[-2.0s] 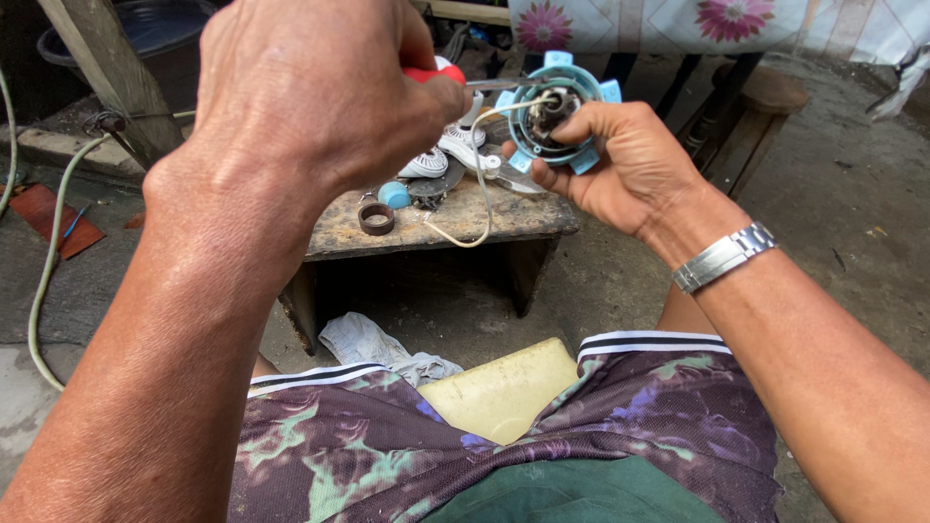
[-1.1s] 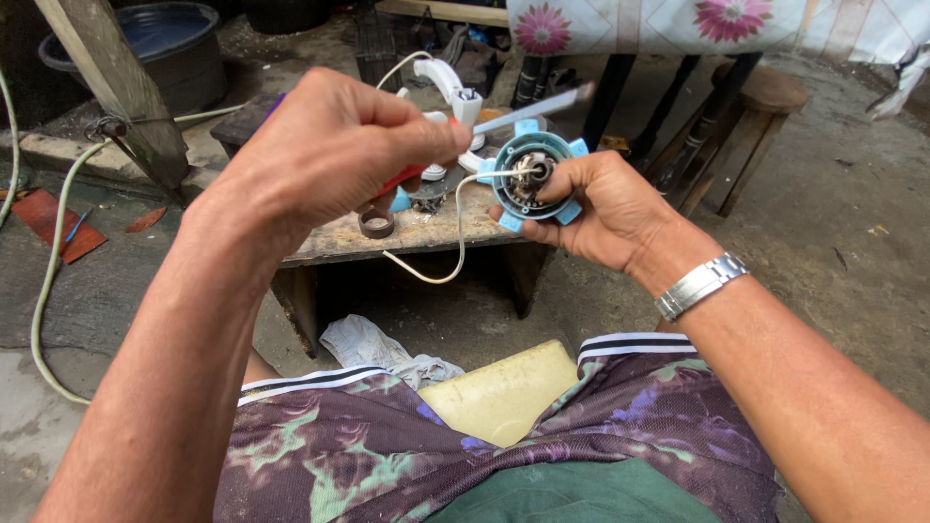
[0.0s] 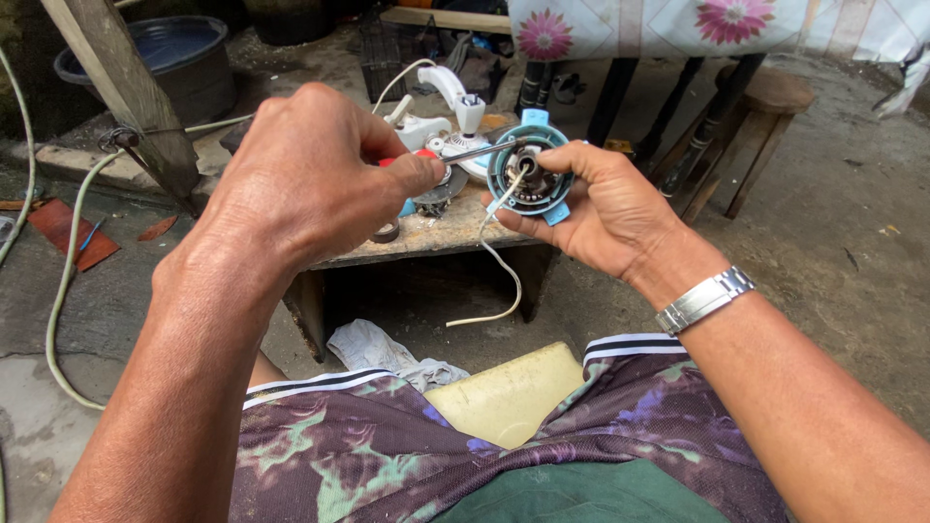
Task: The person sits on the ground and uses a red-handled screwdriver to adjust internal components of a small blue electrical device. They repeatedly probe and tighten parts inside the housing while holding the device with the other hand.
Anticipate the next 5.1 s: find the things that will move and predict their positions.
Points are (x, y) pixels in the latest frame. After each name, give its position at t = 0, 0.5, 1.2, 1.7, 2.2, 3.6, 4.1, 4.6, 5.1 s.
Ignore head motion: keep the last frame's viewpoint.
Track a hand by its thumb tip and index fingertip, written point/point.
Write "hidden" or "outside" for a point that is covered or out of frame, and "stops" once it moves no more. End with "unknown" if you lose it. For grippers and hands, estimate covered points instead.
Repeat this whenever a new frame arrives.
red-handled screwdriver: (426, 160) (442, 148) (430, 56) (387, 58) (401, 50) (391, 13) (393, 12) (407, 13) (426, 23)
blue round motor housing with white wire: (530, 170) (544, 170) (529, 162) (526, 152) (521, 155) (520, 124) (525, 127) stops
left hand: (433, 170)/(397, 173) (442, 167)/(428, 112) (499, 59)/(480, 74) (425, 51)/(418, 64) (446, 46)/(437, 52) (442, 8)/(426, 22) outside/(432, 25) outside/(429, 32) (470, 21)/(449, 58)
right hand: (540, 152)/(516, 152) (551, 135)/(525, 143) (533, 125)/(508, 125) (534, 115)/(504, 117) (522, 113)/(498, 126) (556, 113)/(509, 101) (551, 110)/(522, 111) (546, 93)/(512, 97) (537, 88)/(498, 102)

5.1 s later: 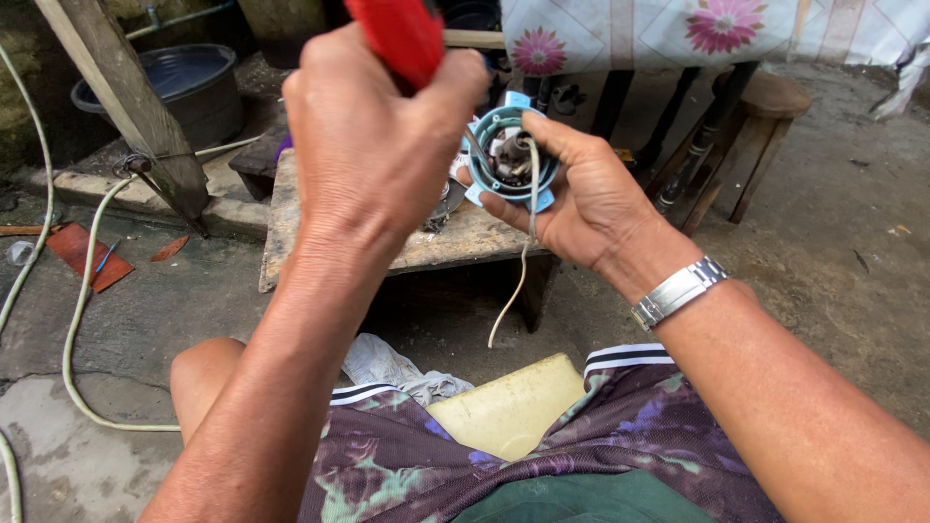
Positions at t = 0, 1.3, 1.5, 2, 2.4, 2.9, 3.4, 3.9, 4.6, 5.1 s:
red-handled screwdriver: (417, 58) (384, 29) (400, 36) (390, 37) (384, 34) (400, 37) (397, 36) (367, 35) (398, 61) (400, 58)
blue round motor housing with white wire: (513, 153) (521, 151) (517, 150) (515, 148) (518, 142) (521, 139) (523, 135) (522, 142) (517, 140) (512, 150)
left hand: (458, 56)/(440, 89) outside/(413, 20) (443, 11)/(433, 39) (436, 5)/(421, 32) outside/(412, 21) (434, 17)/(424, 42) (435, 0)/(420, 25) outside/(364, 9) outside/(396, 19) (425, 16)/(420, 30)
right hand: (527, 111)/(492, 124) (555, 88)/(504, 110) (550, 79)/(496, 112) (536, 121)/(501, 114) (532, 119)/(507, 103) (536, 116)/(513, 99) (534, 111)/(513, 97) (534, 114)/(506, 95) (540, 104)/(507, 104) (528, 129)/(498, 115)

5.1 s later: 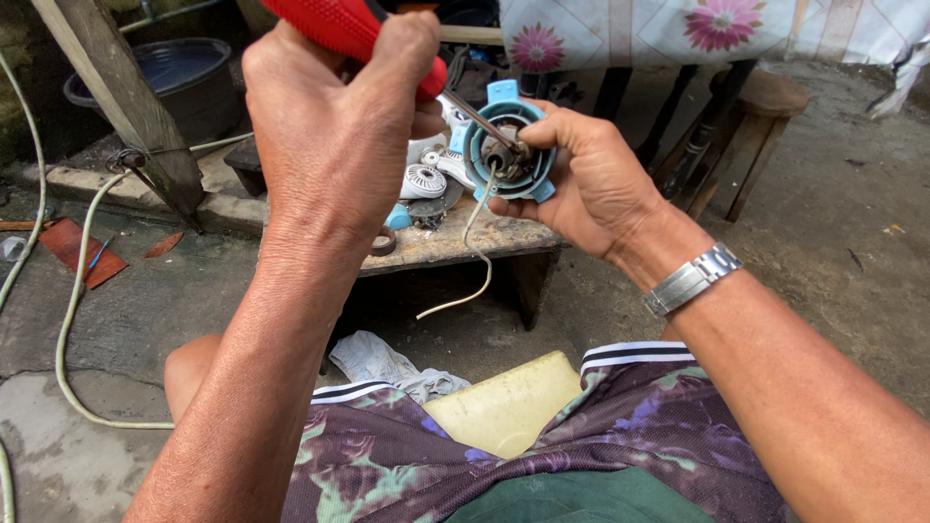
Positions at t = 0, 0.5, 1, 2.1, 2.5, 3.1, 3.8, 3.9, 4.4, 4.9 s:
red-handled screwdriver: (395, 55) (393, 61) (395, 53) (399, 35) (406, 33) (388, 40) (416, 28) (406, 23) (422, 14) (412, 24)
blue round motor housing with white wire: (509, 148) (506, 146) (507, 148) (518, 144) (517, 143) (511, 132) (525, 121) stops
left hand: (420, 12)/(415, 28) (406, 7)/(404, 28) outside/(402, 17) outside/(408, 4) outside/(428, 11) (432, 16)/(420, 42) (446, 6)/(437, 23) (438, 6)/(433, 22) outside/(447, 13) outside/(434, 5)
right hand: (525, 127)/(495, 114) (517, 112)/(496, 125) (519, 110)/(497, 124) (530, 92)/(502, 118) (529, 87)/(502, 122) (531, 111)/(505, 122) (539, 93)/(506, 108) (539, 96)/(506, 110) (544, 89)/(506, 114) (552, 81)/(508, 100)

